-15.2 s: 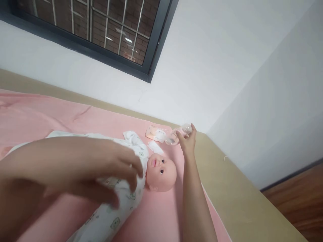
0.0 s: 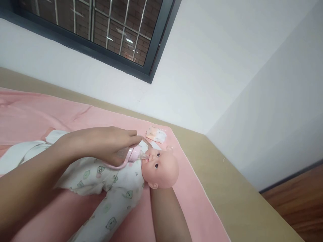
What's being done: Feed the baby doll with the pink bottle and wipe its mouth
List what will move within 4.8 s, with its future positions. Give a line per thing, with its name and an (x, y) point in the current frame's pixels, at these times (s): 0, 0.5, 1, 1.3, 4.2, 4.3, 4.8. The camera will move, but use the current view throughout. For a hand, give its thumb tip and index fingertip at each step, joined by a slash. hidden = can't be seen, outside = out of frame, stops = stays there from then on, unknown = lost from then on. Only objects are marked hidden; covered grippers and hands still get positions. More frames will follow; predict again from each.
pink baby bottle: (130, 155) (131, 155) (123, 123) (113, 117) (109, 122) stops
baby doll in white pajamas: hidden hidden (105, 166) (103, 166) (111, 171) stops
left hand: (120, 156)/(125, 151) (121, 157)/(125, 153) (122, 127)/(128, 111) (116, 121)/(117, 104) (175, 158)/(170, 164) (174, 153)/(169, 157) (157, 137)/(154, 137)

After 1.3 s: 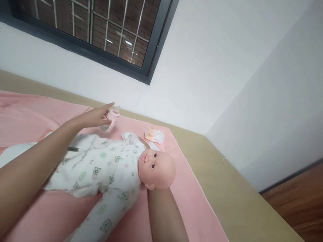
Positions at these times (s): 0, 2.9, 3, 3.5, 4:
baby doll in white pajamas: (99, 167) (108, 173) stops
white folded tissue: (154, 147) hidden hidden (155, 149) (160, 141)
left hand: (113, 121)/(114, 105) (173, 158)/(167, 164) (171, 153)/(166, 157) (154, 137)/(151, 138) (147, 138)/(146, 132)
right hand: (155, 187)/(154, 180) (164, 144)/(161, 146) (163, 145)/(160, 146) (159, 149)/(158, 151) (167, 143)/(164, 145)

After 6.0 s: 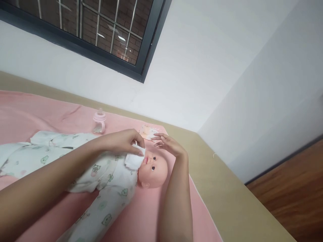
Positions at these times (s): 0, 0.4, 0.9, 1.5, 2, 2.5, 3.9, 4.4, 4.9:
white folded tissue: (135, 158) (138, 162) (137, 160) (139, 155) (140, 154) (142, 159) (138, 159) (141, 155) (142, 155)
left hand: (142, 155)/(141, 155) (142, 161)/(144, 162) (140, 158)/(142, 159) (141, 153)/(145, 154) (142, 150)/(146, 153) (143, 153)/(148, 158) (139, 156)/(142, 159) (140, 152)/(145, 155) (143, 152)/(148, 155)
right hand: (160, 138)/(154, 136) (157, 144)/(151, 143) stops

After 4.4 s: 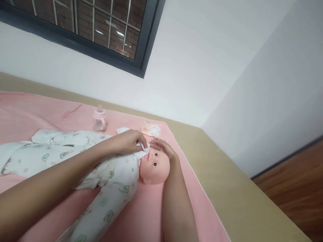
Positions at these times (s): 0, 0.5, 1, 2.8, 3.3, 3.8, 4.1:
white folded tissue: (142, 151) (144, 152) (145, 152) (154, 142) stops
right hand: (158, 140)/(154, 139) (158, 140)/(154, 139) (158, 140)/(154, 139) (159, 144)/(158, 144) (166, 143)/(165, 146) (164, 145)/(170, 137) (164, 146)/(169, 138)

